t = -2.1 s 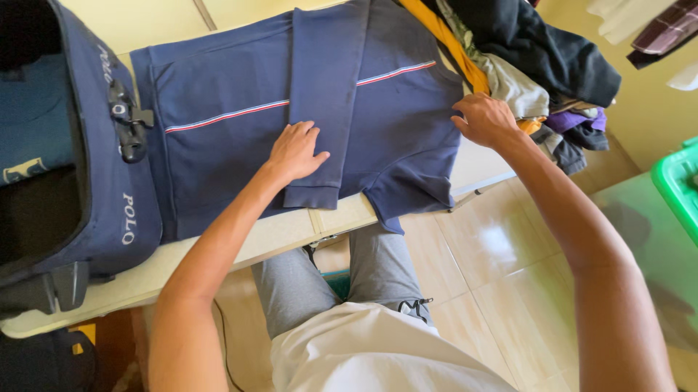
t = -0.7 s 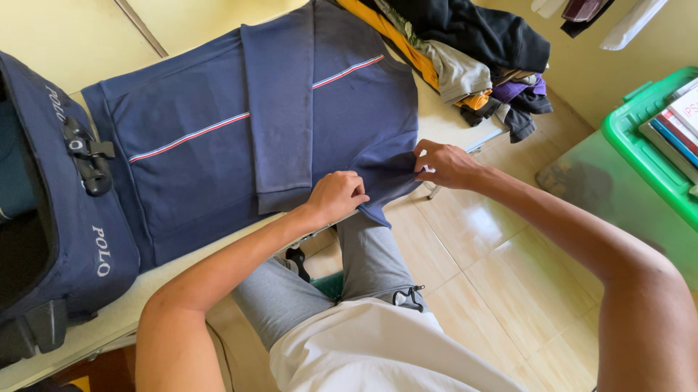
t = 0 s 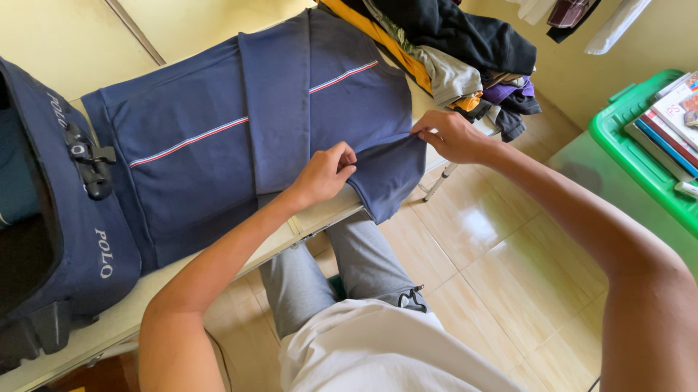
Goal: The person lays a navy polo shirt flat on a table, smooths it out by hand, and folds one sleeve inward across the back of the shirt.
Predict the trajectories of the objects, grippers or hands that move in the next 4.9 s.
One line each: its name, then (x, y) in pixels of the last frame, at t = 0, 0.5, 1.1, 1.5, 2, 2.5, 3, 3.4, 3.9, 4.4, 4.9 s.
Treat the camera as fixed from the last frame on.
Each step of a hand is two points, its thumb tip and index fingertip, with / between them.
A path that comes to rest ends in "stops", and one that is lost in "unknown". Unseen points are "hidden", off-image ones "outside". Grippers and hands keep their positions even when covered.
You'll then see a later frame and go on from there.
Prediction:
left hand: (354, 167)/(350, 160) (351, 141)/(346, 131) (319, 131)/(322, 129) (321, 137)/(323, 137) (347, 148)/(342, 149) (375, 189)/(360, 177) (379, 174)/(372, 172) (362, 120)/(354, 119) (299, 81)/(293, 80) (296, 104)/(287, 102) (299, 111)/(288, 106)
right hand: (421, 134)/(413, 132) (410, 104)/(402, 103) (366, 101)/(358, 100) (363, 99)/(364, 95) (397, 120)/(392, 115) (412, 163)/(401, 154) (416, 152)/(411, 146) (409, 98)/(402, 94) (336, 58)/(333, 50) (326, 90)/(325, 73) (328, 93)/(326, 75)

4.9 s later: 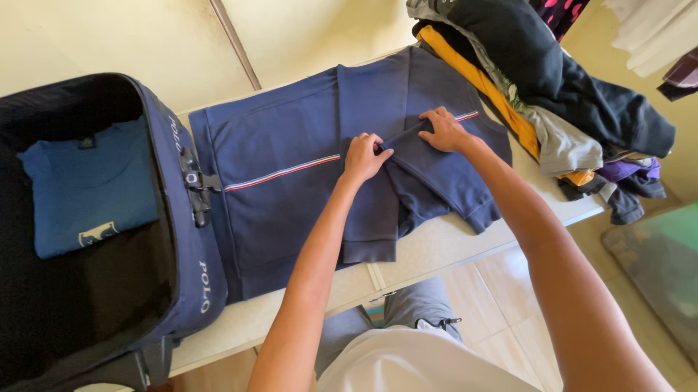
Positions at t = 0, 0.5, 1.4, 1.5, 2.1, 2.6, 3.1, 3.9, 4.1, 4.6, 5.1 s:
left hand: (391, 152)/(380, 145) (395, 155)/(383, 147) (446, 189)/(443, 177) (443, 184)/(440, 178) (385, 104)/(379, 104) (332, 83)/(329, 84) (320, 103)/(316, 88) (311, 83)/(309, 82) (305, 82)/(300, 73) (291, 77)/(302, 99) (330, 101)/(308, 92)
right hand: (421, 135)/(421, 116) (441, 149)/(437, 126) (471, 171)/(465, 164) (470, 168)/(466, 163) (404, 85)/(401, 82) (349, 72)/(346, 71) (344, 81)/(343, 71) (343, 76)/(355, 82) (334, 78)/(348, 91) (332, 68)/(332, 55) (356, 104)/(351, 95)

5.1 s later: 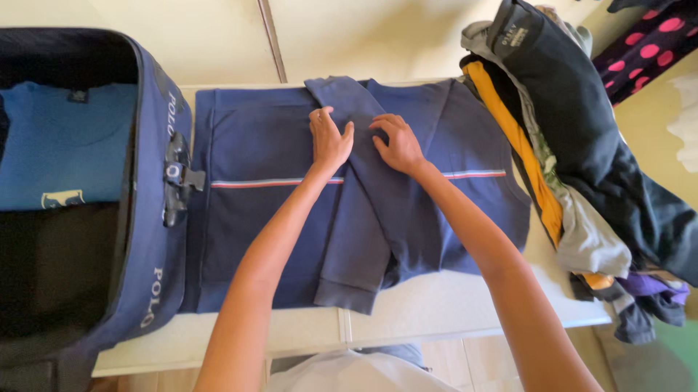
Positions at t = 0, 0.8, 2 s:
left hand: (351, 124)/(329, 109) (385, 212)/(370, 179) (418, 278)/(398, 277)
right hand: (377, 139)/(374, 127) (420, 204)/(421, 185) (483, 270)/(493, 252)

